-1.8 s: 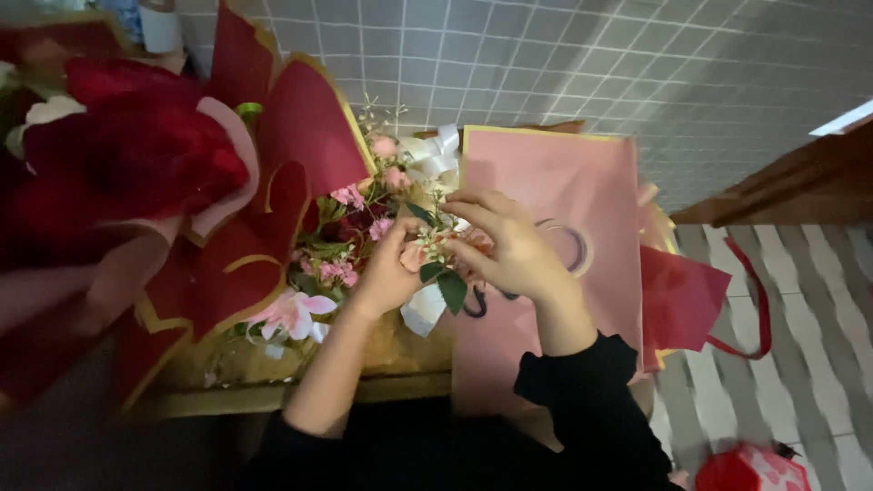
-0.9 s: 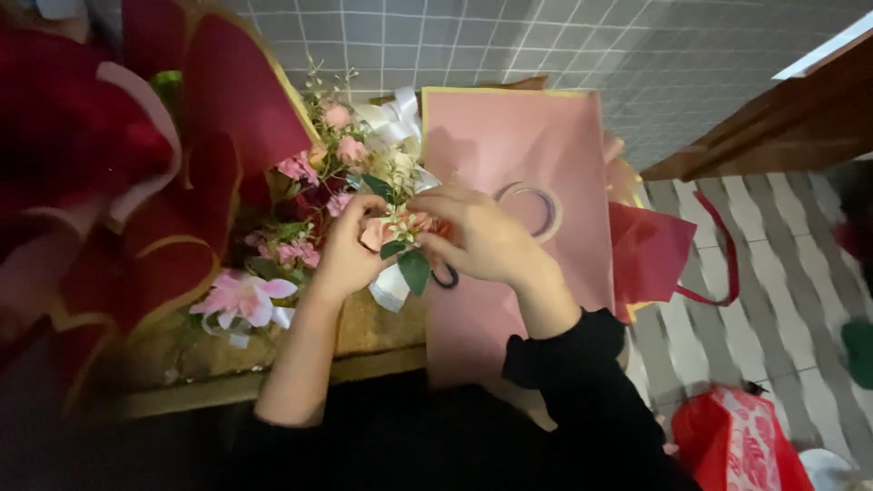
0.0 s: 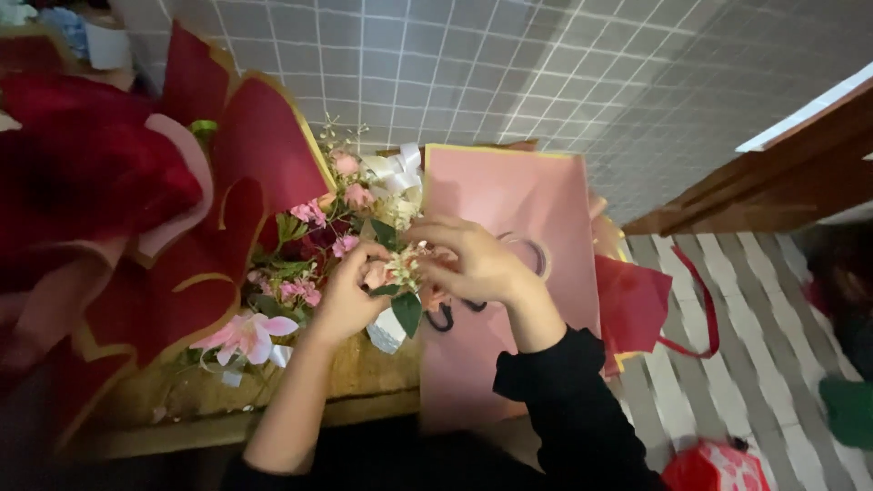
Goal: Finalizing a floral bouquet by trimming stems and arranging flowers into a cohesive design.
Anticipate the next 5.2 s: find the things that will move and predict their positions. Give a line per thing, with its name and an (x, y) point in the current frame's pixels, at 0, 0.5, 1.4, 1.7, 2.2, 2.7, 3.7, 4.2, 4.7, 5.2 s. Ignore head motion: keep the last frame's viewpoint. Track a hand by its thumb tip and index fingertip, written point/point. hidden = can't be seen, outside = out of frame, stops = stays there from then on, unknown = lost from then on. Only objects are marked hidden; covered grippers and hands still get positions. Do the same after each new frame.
peach roses in white foam block: (404, 280) (409, 285) (341, 293) (343, 304) (362, 310) (358, 305) (375, 271) (338, 252) stops
pink rose stem with green sprigs: (359, 196) (359, 196) (359, 196) (359, 196) (359, 196) (359, 196) (534, 155) (534, 207) (446, 242) (424, 238)
small bright pink flower sprig: (345, 244) (345, 244) hidden hidden (422, 219) (383, 246) stops
left hand: (400, 295)/(389, 260) (387, 299)/(379, 263) (319, 295)/(301, 271) (324, 298)/(310, 276) (324, 290)/(332, 277) (342, 303)/(327, 274) (356, 273)/(341, 235) (418, 270)/(390, 220) (426, 253)/(437, 247) (411, 259)/(415, 239)
right hand: (424, 269)/(406, 240) (446, 230)/(450, 217) (352, 221)/(353, 192) (371, 244)/(355, 201) (440, 209)/(437, 192) (403, 177)/(396, 164) (527, 177)/(559, 169) (527, 213)/(559, 206) (500, 199)/(525, 197) (468, 216)/(464, 185)

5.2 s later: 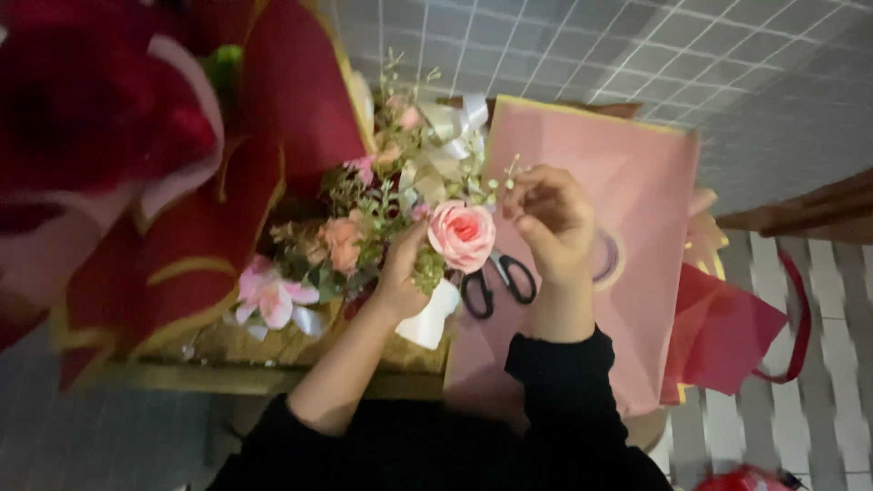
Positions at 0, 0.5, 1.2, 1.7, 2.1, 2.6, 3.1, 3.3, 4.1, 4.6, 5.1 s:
pink rose stem with green sprigs: (461, 236) (459, 218) (415, 172) (430, 174) (440, 187) (461, 180) (453, 171) (441, 157) (438, 160) (427, 154) (431, 157)
left hand: (443, 253)/(452, 230) (446, 226)/(462, 202) (418, 190)/(447, 215) (431, 192)/(453, 202) (441, 205)/(452, 219) (457, 205)/(450, 236) (436, 197)/(440, 215) (429, 188)/(429, 199) (428, 190)/(446, 184) (428, 187)/(443, 187) (431, 187)/(440, 206)
right hand: (520, 222)/(521, 178) (520, 200)/(525, 193) (488, 251)/(493, 251) (474, 245)/(477, 244) (491, 245)/(503, 226) (484, 236)/(489, 215) (466, 218)/(478, 220) (436, 221)/(446, 222) (469, 192)/(487, 176) (450, 204)/(457, 186) (451, 192)/(456, 200)

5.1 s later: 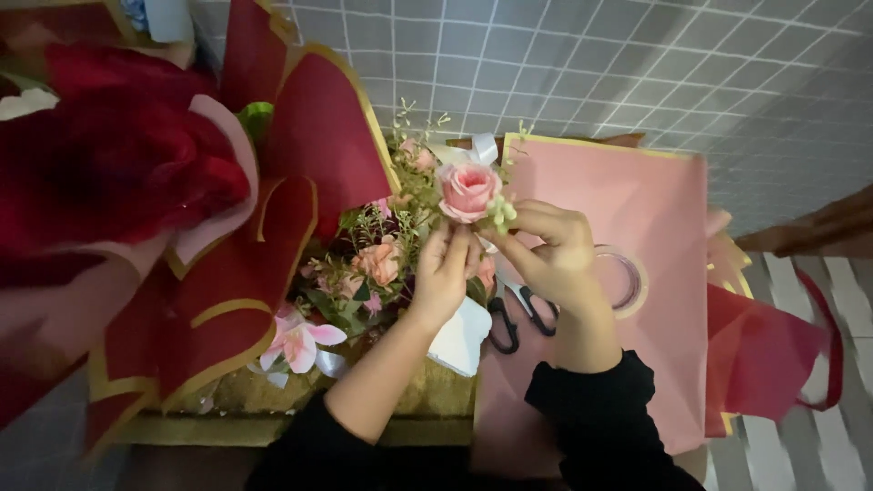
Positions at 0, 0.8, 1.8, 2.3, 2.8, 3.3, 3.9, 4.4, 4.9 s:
pink rose stem with green sprigs: (468, 192) (472, 195) (452, 204) (454, 201) (458, 196) (467, 199) (467, 198) (467, 211) (459, 222)
left hand: (461, 225)/(471, 243) (465, 225)/(468, 252) (461, 233)/(485, 252) (458, 228)/(475, 234) (462, 233)/(476, 245) (465, 234)/(476, 265) (465, 237)/(477, 255) (464, 236)/(473, 241) (469, 248)/(452, 220)
right hand: (486, 226)/(491, 234) (484, 223)/(492, 233) (488, 215)/(489, 234) (488, 212)/(491, 235) (511, 235)/(502, 192) (499, 233)/(506, 222) (511, 215)/(505, 217) (511, 213)/(521, 182) (509, 206)/(499, 211)

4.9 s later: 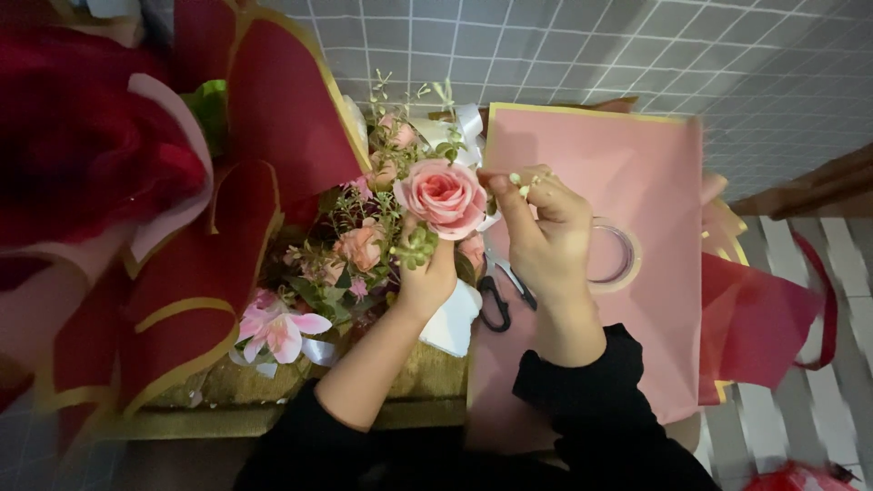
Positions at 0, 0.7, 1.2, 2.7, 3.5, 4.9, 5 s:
pink rose stem with green sprigs: (443, 198) (443, 196) (433, 177) (454, 229) (434, 207) (452, 209) (457, 210)
left hand: (456, 225)/(437, 195) (449, 221)/(464, 226) (438, 215)/(451, 203) (443, 262)/(447, 255) (441, 251)/(439, 254) (443, 253)/(448, 257) (448, 254)/(450, 255)
right hand: (495, 180)/(484, 186) (493, 184)/(490, 196) (503, 218)/(493, 171) (455, 298)/(477, 266) (437, 246)/(445, 243) (462, 233)/(458, 243) (470, 225)/(463, 235)

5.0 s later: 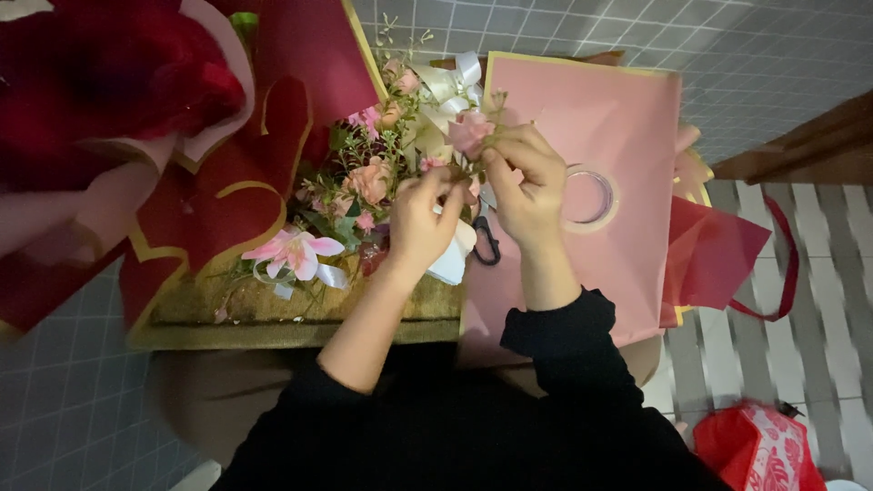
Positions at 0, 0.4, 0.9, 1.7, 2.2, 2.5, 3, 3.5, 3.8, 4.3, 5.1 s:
peach roses in white foam block: (377, 192) (377, 192) (377, 192) (377, 192) (377, 192) (377, 192) (377, 192) (377, 192) (377, 192) (397, 199) (456, 177)
pink rose stem with green sprigs: (469, 136) (469, 132) (470, 146) (452, 150) (449, 148) (450, 149) (449, 147) (467, 177) (466, 199) (523, 131) (633, 151)
left hand: (458, 182)/(459, 184) (460, 179)/(466, 179) (449, 189)/(451, 188) (446, 196)/(442, 190) (443, 192)/(438, 188) (444, 191)/(438, 189) (444, 190)/(440, 188) (439, 203)/(442, 194) (418, 212)/(431, 194) (416, 256)/(392, 235) (466, 258)/(448, 208)
right hand: (482, 144)/(475, 155) (478, 147)/(475, 148) (491, 167)/(489, 146) (479, 160)/(481, 153) (475, 161)/(485, 141) (470, 167)/(475, 160) (504, 156)/(504, 143) (444, 230)/(444, 199) (446, 216)/(456, 194) (489, 154)/(485, 149) (569, 168)/(573, 177)

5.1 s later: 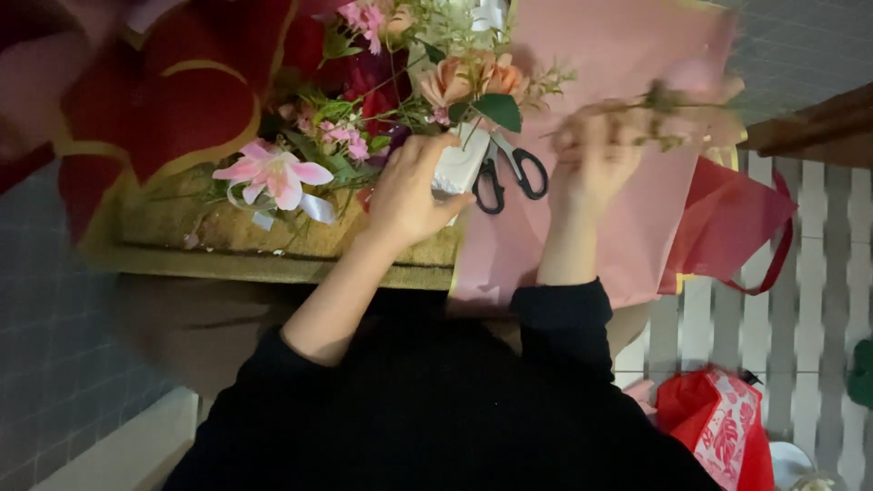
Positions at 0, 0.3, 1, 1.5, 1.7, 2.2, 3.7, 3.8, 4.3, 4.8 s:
peach roses in white foam block: (468, 106) (475, 108) (470, 107) (469, 108) (467, 110) (469, 108) (477, 117) (473, 114) (456, 124) (471, 125)
pink rose stem with green sprigs: (682, 95) (587, 89) (533, 81) (531, 83) (523, 84) (543, 94) (543, 124) (541, 122) (498, 135) (489, 159)
left hand: (466, 201)/(455, 140) (477, 204)/(469, 140) (483, 203)/(471, 143) (483, 207)/(470, 146) (482, 207)/(470, 147) (482, 206)/(471, 145) (475, 212)/(468, 138) (475, 212)/(467, 138) (473, 219)/(458, 154) (471, 222)/(462, 154)
right hand: (602, 109)/(604, 120) (514, 127)/(512, 143) (492, 127)/(494, 135) (493, 129)/(491, 133) (493, 130)/(499, 131) (497, 138)/(493, 144) (492, 151)/(495, 156) (489, 148)/(495, 155) (477, 161)/(483, 169) (474, 190)/(483, 171)

